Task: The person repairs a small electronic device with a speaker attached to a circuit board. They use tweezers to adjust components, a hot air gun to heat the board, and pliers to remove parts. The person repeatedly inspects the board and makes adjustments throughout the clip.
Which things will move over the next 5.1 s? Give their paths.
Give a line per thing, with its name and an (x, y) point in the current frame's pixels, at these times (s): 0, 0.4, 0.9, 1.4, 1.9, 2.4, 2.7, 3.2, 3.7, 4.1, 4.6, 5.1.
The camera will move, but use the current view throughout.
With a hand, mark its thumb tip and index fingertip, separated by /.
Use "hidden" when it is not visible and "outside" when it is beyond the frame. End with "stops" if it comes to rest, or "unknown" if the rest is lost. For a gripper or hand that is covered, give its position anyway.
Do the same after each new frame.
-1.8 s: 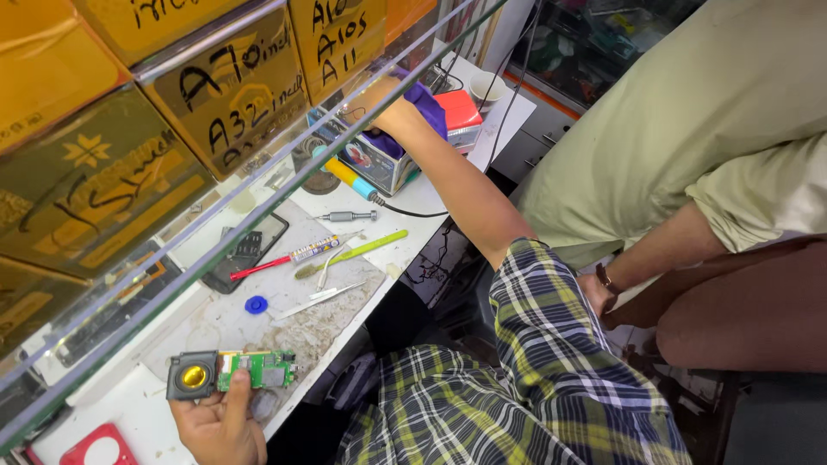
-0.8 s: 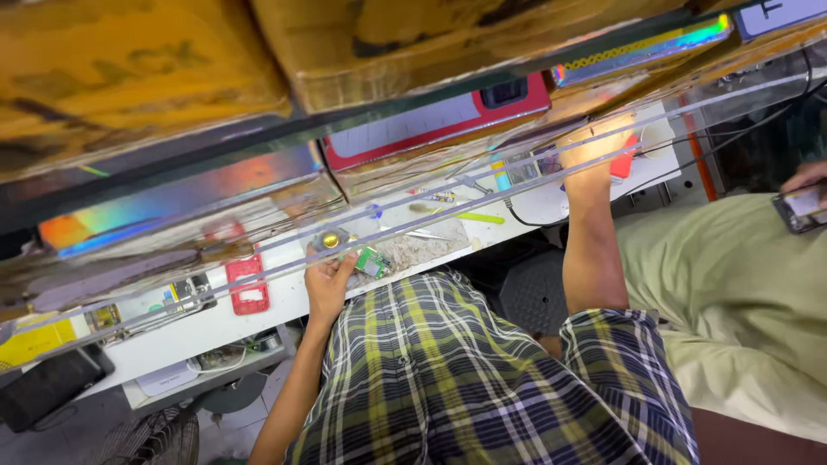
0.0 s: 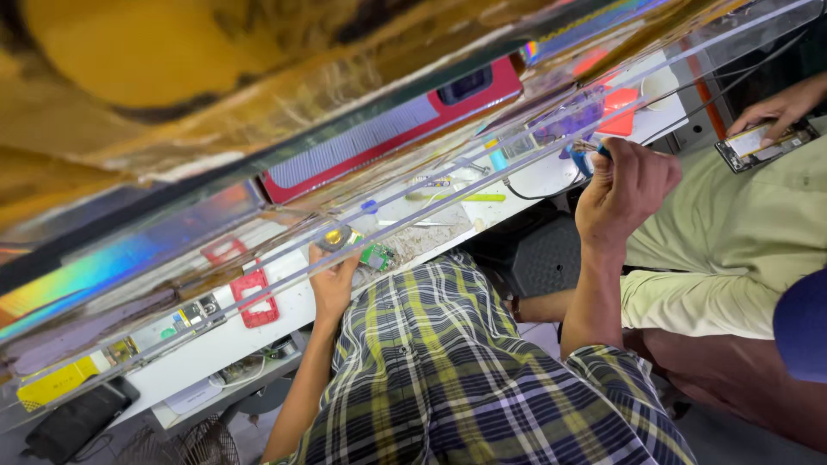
green circuit board with speaker: (357, 248) (357, 249) (359, 251) (360, 255) (358, 256) (362, 258) (364, 256) (368, 257) (364, 254) (353, 243) (336, 244) (327, 265)
blue-handled cutting pliers: (585, 155) (561, 194) (428, 176) (415, 189) (403, 201) (391, 213) (391, 213) (391, 213) (391, 213) (391, 213) (393, 193) (416, 276)
left hand: (361, 237)/(341, 225) (367, 240)/(345, 218) (368, 238)/(347, 215) (369, 242)/(349, 217) (365, 242)/(345, 222) (368, 248)/(348, 222) (369, 252)/(352, 226) (369, 258)/(358, 243) (366, 259)/(347, 239) (364, 251)/(337, 231) (356, 247)/(314, 232) (347, 264)/(292, 258)
right hand: (598, 148)/(610, 144) (582, 168)/(570, 158) (392, 131)/(405, 131) (399, 146)/(409, 120) (351, 212)/(360, 177) (387, 93)/(384, 73) (392, 89)/(394, 65) (468, 176)/(509, 141) (540, 109)/(552, 101) (416, 241)/(423, 208) (401, 204)/(406, 171) (412, 295)/(406, 264)

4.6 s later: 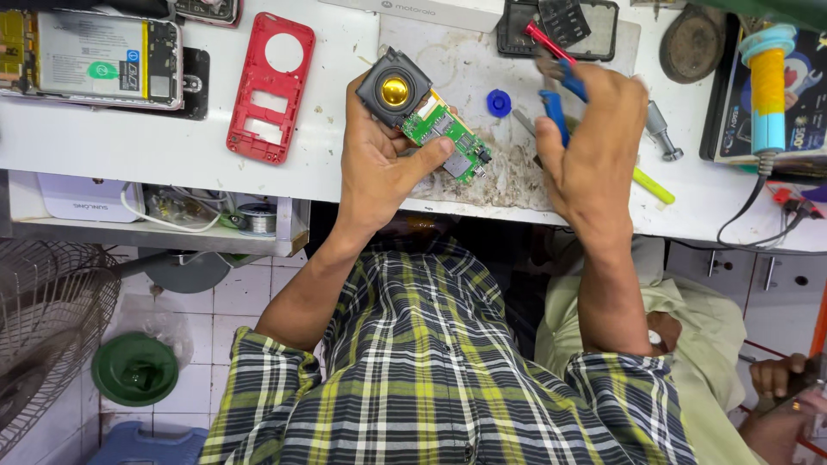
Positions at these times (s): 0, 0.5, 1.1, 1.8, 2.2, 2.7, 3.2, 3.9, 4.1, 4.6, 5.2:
green circuit board with speaker: (424, 116) (406, 127) (405, 129) (420, 140) (409, 153) (430, 203) (450, 197) (461, 205) stops
blue-handled cutting pliers: (558, 90) (495, 232) (487, 213) (497, 210) (497, 215) (503, 254) (484, 264) stops
left hand: (448, 139)/(406, 78) (434, 146)/(362, 83) (431, 146)/(364, 90) (413, 158)/(409, 119) (402, 164)/(395, 129) (408, 232)/(382, 160) (449, 239)/(458, 181) (475, 240)/(492, 195) stops
right hand: (534, 126)/(579, 81) (465, 255)/(480, 212) (454, 235)/(470, 200) (466, 238)/(477, 207) (469, 226)/(494, 196) (484, 283)/(482, 263) (463, 283)/(464, 274) (454, 290)/(460, 269) (463, 304)/(462, 272) (461, 302)/(466, 273) (468, 309)/(465, 277)

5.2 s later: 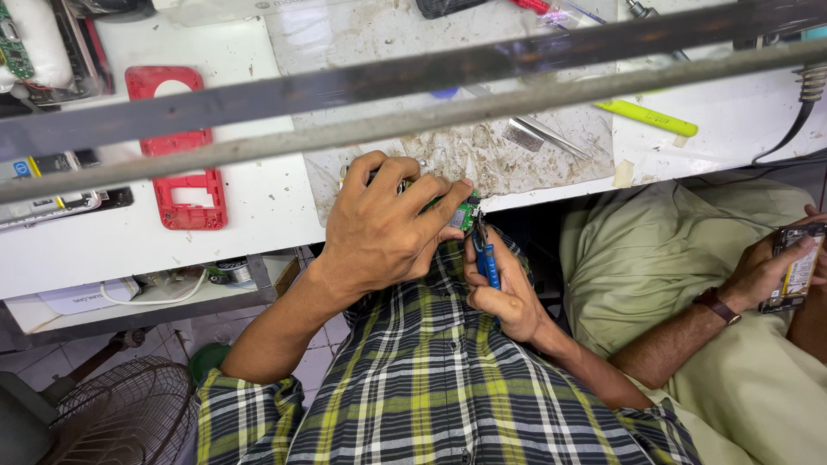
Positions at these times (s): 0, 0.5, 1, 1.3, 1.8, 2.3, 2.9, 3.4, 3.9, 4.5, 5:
green circuit board with speaker: (437, 203) (437, 204) (437, 203) (437, 200) (448, 195) (449, 193) (450, 192) (424, 200) (417, 173) (400, 166) (400, 166)
blue-handled cutting pliers: (485, 253) (486, 254) (503, 267) (530, 246) (530, 225) (534, 216) (533, 213) (516, 233) (487, 229) (542, 127) (489, 153)
left hand: (462, 233)/(469, 186) (462, 231)/(467, 185) (465, 234)/(469, 184) (462, 240)/(464, 184) (475, 235)/(462, 179) (480, 232)/(461, 177) (472, 237)/(462, 177) (408, 227)/(428, 177) (395, 181)/(414, 159) (446, 251)/(437, 237) (452, 214)/(473, 220)
right hand: (478, 297)/(469, 262) (479, 297)/(471, 263) (480, 292)/(481, 251) (498, 235)/(515, 209) (502, 210)/(525, 187) (504, 204)/(527, 181) (503, 205)/(527, 179) (493, 217)/(516, 196) (476, 212)/(497, 194) (516, 147)/(589, 77) (462, 165)/(466, 150)

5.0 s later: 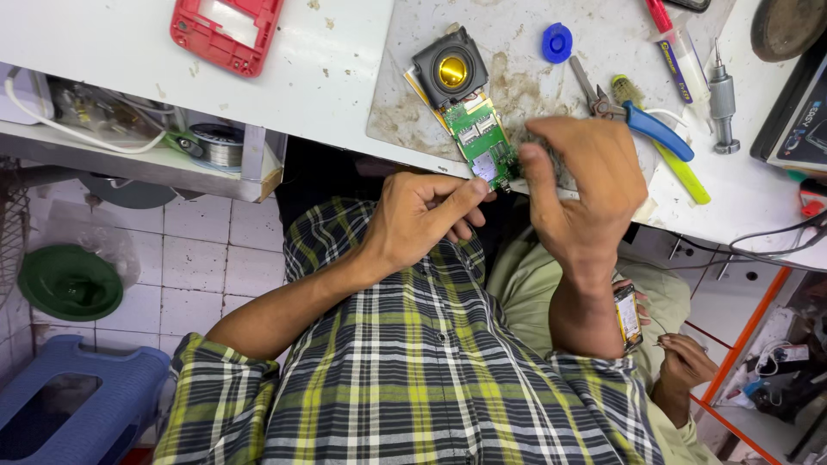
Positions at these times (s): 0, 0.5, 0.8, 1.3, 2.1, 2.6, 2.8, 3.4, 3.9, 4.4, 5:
green circuit board with speaker: (467, 114) (467, 114) (460, 139) (479, 120) (470, 118) stops
blue and yellow soldering iron: hidden hidden hidden hidden hidden hidden (693, 241) (636, 216) (643, 212) (671, 215) (686, 230)
left hand: (479, 187)/(486, 204) (477, 199)/(482, 206) (455, 211)/(448, 220) (442, 210)/(439, 209) (442, 216)/(444, 217) (443, 208)/(445, 219) (445, 206)/(446, 216) (443, 208)/(446, 216) (444, 207)/(446, 222) (447, 218)/(445, 220) (445, 213)/(450, 211)
right hand: (521, 139)/(536, 126) (417, 112)/(431, 15) (425, 123)/(450, 58) (489, 89)/(524, 43) (821, 160)/(787, 171) outside (727, 232)/(708, 226) (637, 196)/(631, 199) (635, 193)/(643, 183) (674, 214)/(679, 181) (667, 225)/(731, 190)

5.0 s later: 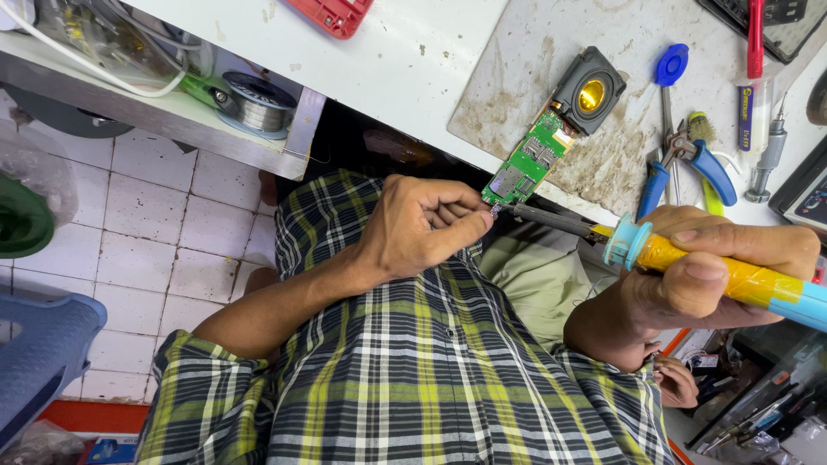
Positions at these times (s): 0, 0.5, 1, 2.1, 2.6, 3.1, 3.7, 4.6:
blue and yellow soldering iron: (711, 270) (699, 286) (684, 277) (684, 273) (684, 269) outside outside outside
left hand: (484, 216)/(485, 214) (493, 220)/(491, 216) (500, 221)/(502, 209) (506, 213)/(517, 224) (510, 215)/(521, 224) (491, 225)/(503, 219) (497, 143)/(554, 126) (519, 156)/(566, 109)
right hand: (699, 264)/(757, 239) (679, 265)/(705, 235) (624, 246)/(673, 226) (621, 255)/(665, 226) (625, 255)/(672, 225) outside outside (643, 190)/(672, 203)

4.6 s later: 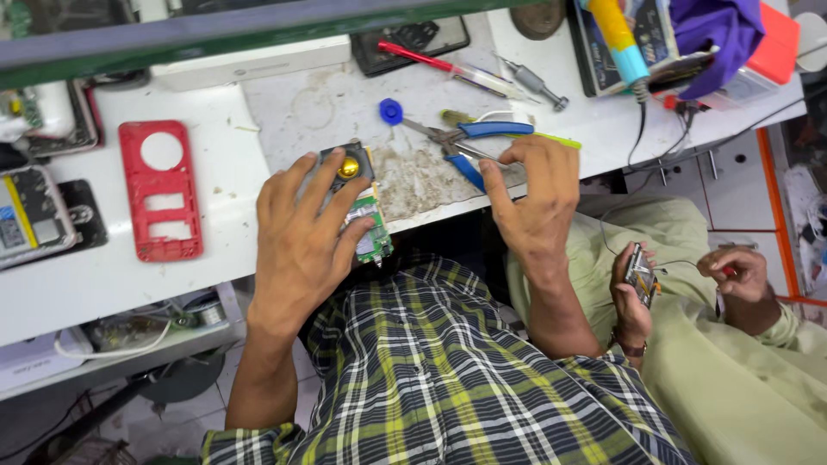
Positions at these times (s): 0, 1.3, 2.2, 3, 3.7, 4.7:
green circuit board with speaker: (359, 204) (375, 196) (378, 196) (376, 196) (378, 197) (362, 199)
blue-handled cutting pliers: (465, 145) (428, 291) (442, 272) (442, 276) (448, 272) (428, 279)
left hand: (368, 219)/(363, 177) (398, 232)/(387, 172) (401, 228)/(390, 171) (401, 229)/(388, 169) (400, 230)/(391, 172) (375, 261)/(382, 235)
right hand: (481, 167)/(505, 159) (420, 315)/(409, 300) (433, 293)/(419, 269) (437, 296)/(432, 291) (450, 288)/(436, 282) (433, 297)/(422, 289)

